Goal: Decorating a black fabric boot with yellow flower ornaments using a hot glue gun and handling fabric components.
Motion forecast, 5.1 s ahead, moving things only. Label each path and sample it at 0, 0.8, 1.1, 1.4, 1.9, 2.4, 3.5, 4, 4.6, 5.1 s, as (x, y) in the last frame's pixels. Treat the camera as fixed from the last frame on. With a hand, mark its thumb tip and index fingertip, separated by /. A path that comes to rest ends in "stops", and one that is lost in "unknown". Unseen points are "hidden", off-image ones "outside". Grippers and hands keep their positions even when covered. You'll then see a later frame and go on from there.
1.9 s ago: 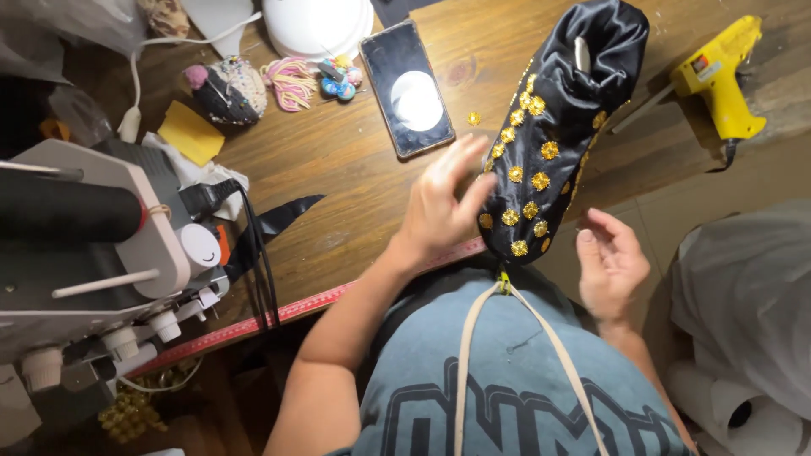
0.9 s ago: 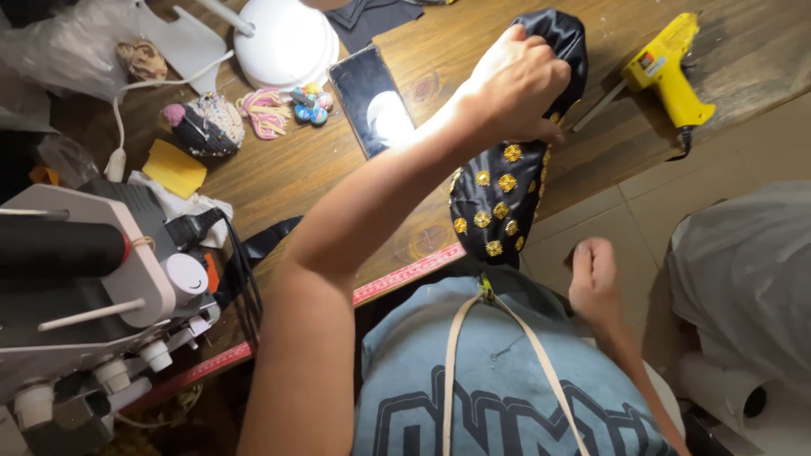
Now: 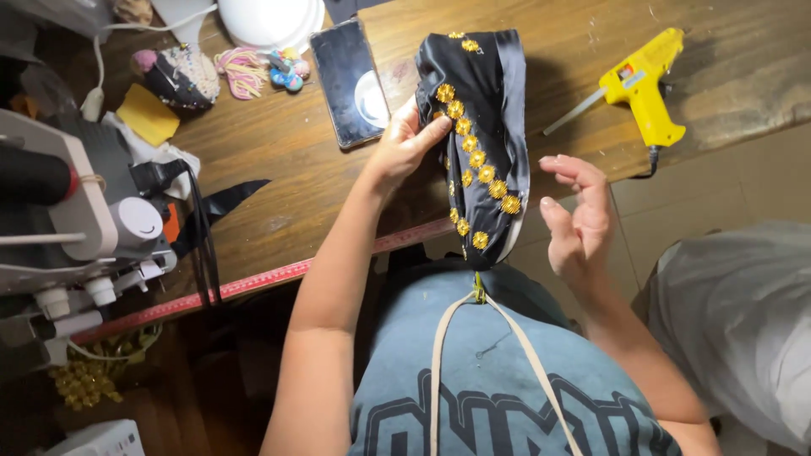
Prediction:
black satin boot with yellow flowers: (476, 142) (466, 117) (450, 94) (435, 90) (454, 99) (461, 76) (461, 81) (461, 105) (467, 119) (478, 111)
left hand: (451, 122)/(450, 85) (478, 155)/(459, 105) (470, 145)/(444, 88) (482, 184)/(464, 174) (500, 171)/(490, 174) (496, 170)/(500, 169) (495, 170)/(494, 170) (490, 180)/(497, 182) (495, 181)/(490, 187) (494, 182)/(497, 180)
right hand: (548, 203)/(554, 167) (536, 170)/(536, 161) (527, 146)/(510, 140) (512, 129)/(512, 137) (500, 128)/(505, 140) (505, 122)/(494, 123) (496, 137)/(490, 135) (496, 142)/(502, 144) stops

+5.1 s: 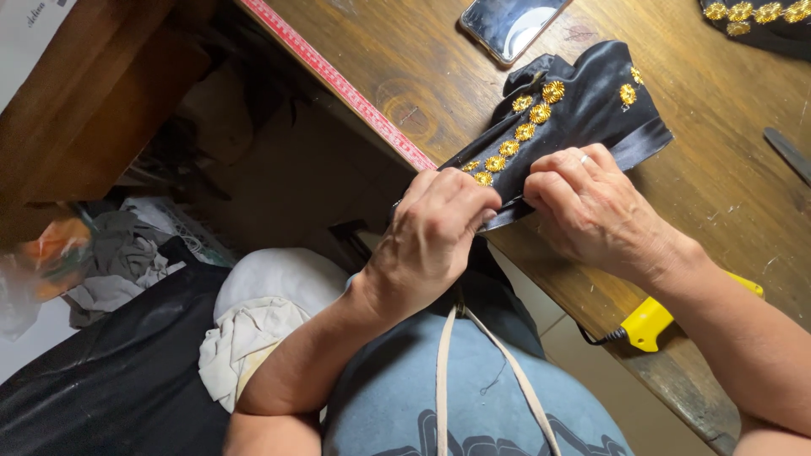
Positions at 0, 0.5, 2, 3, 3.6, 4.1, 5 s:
black satin boot with yellow flowers: (555, 127) (547, 130) (525, 136) (516, 141) (527, 147) (523, 134) (534, 135)
yellow hot glue gun: (659, 314) (659, 314) (596, 257) (741, 326) (726, 318) stops
left hand: (491, 207)/(495, 209) (479, 225)/(484, 195) (454, 238)/(466, 237) (390, 194)/(404, 205) (472, 261)/(439, 179) (469, 250)/(446, 176) (475, 252)/(472, 202)
right hand: (540, 192)/(532, 193) (628, 310)/(695, 326) (589, 299)/(578, 286) (703, 334)/(760, 344) (497, 297)/(523, 239) (478, 296)/(536, 267) (503, 275)/(536, 257)

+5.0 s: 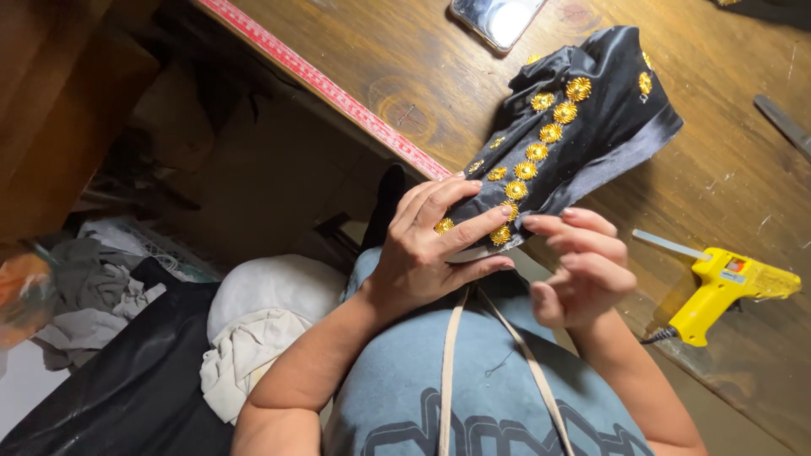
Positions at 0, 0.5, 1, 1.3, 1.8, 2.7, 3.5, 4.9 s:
black satin boot with yellow flowers: (563, 139) (569, 137) (572, 128) (576, 133) (577, 133) (570, 131) (563, 92) (570, 92)
yellow hot glue gun: (732, 280) (732, 280) (732, 280) (732, 280) (732, 280) (732, 280) (771, 308) (645, 155)
left hand: (510, 262)/(504, 214) (514, 266)/(519, 223) (514, 246)/(528, 216) (512, 244)/(529, 217) (514, 240)/(539, 217) (498, 230)/(548, 194) (517, 160)/(531, 128) (506, 127)/(529, 122)
right hand: (542, 284)/(575, 262) (605, 267)/(632, 251) (562, 238)/(584, 225) (615, 191)/(632, 185) (568, 214)/(577, 167) (614, 203)/(630, 192) (711, 325)/(748, 280) (611, 176)/(625, 245)

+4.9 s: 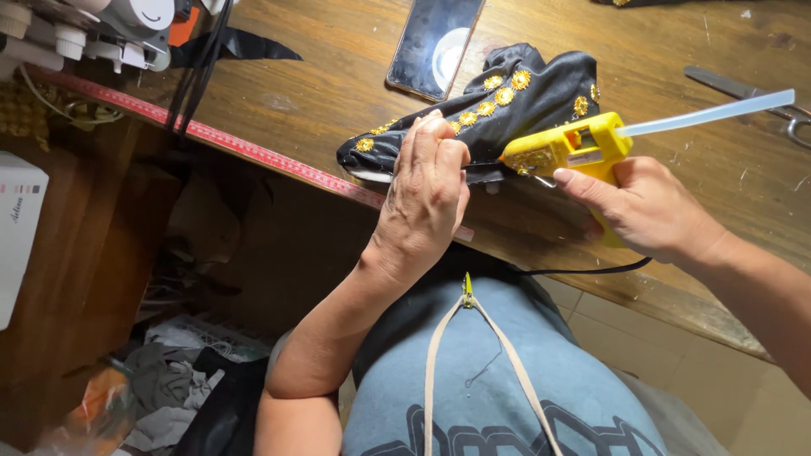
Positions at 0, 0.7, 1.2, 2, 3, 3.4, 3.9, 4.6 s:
black satin boot with yellow flowers: (488, 124) (489, 122) (496, 122) (504, 120) (490, 121) (490, 118) (488, 105) (488, 122)
yellow hot glue gun: (580, 152) (727, 239) stops
left hand: (447, 165)/(463, 157) (451, 169)/(467, 164) (447, 167)/(464, 162) (451, 196)/(471, 158) (440, 173)/(473, 163) (443, 183)/(471, 161) (433, 150)/(455, 123) (414, 209)/(407, 99)
right hand: (558, 178)/(592, 234) (703, 258)/(743, 254) (594, 234)/(619, 220) (496, 188)/(514, 158) (515, 191)/(552, 164) (584, 190)/(622, 176) (581, 151)/(613, 143) (570, 135)/(613, 134)

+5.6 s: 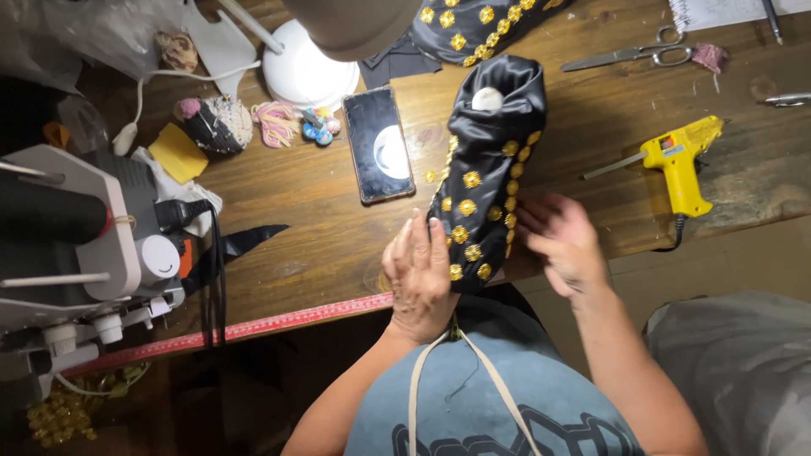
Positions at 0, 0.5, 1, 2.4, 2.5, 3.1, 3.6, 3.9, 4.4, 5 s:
black satin boot with yellow flowers: (484, 175) (510, 166) (510, 166) (510, 166) (510, 166) (510, 166) (501, 175) (532, 139) (429, 289) (430, 317)
left hand: (434, 252)/(437, 221) (467, 297)/(452, 241) (358, 313)/(366, 323) (482, 288)/(513, 294) (481, 288)/(517, 287) (536, 269)/(540, 281) (541, 167)/(530, 120) (518, 148)/(504, 134) (389, 330)/(374, 328) (401, 362)/(405, 333)
right hand: (521, 239)/(546, 193) (647, 241)/(659, 226) (729, 323)/(735, 305) (475, 319)/(482, 315) (478, 319)/(487, 314) (520, 307)/(521, 319) (605, 366)/(625, 349) (633, 329)/(639, 334) (534, 302)/(531, 236) (489, 272)/(476, 224)

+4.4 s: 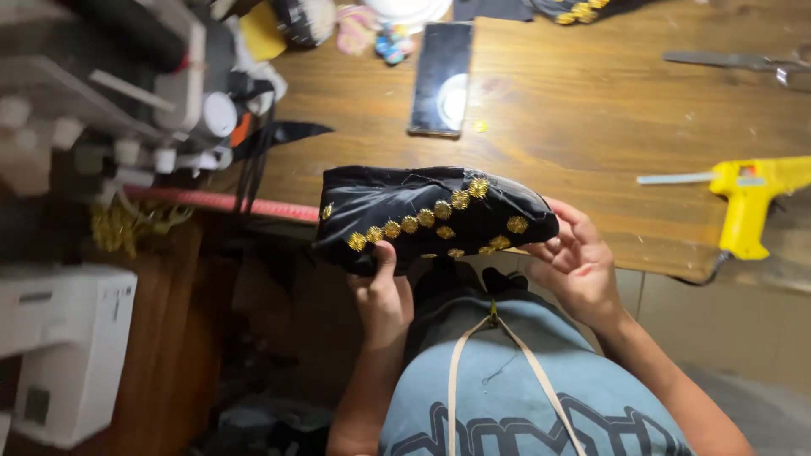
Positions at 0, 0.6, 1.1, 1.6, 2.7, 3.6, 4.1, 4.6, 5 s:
black satin boot with yellow flowers: (431, 220) (420, 241) (442, 256) (425, 256) (435, 221) (427, 199) (427, 190) (427, 176) (426, 176)
left hand: (381, 241)/(370, 240) (379, 270)/(394, 252) (411, 272)/(454, 270) (437, 285)/(423, 270) (413, 235)/(398, 215) (395, 197)/(405, 199) (403, 175)/(406, 183) (412, 136)/(396, 153) (406, 191)/(383, 171)
right hand: (523, 269)/(547, 206) (488, 219)/(494, 169) (463, 234)/(453, 196) (535, 218)/(533, 205) (500, 186)/(503, 170) (533, 178)/(525, 162) (510, 207)/(532, 154) (512, 196)/(533, 125) (533, 165)/(534, 115)

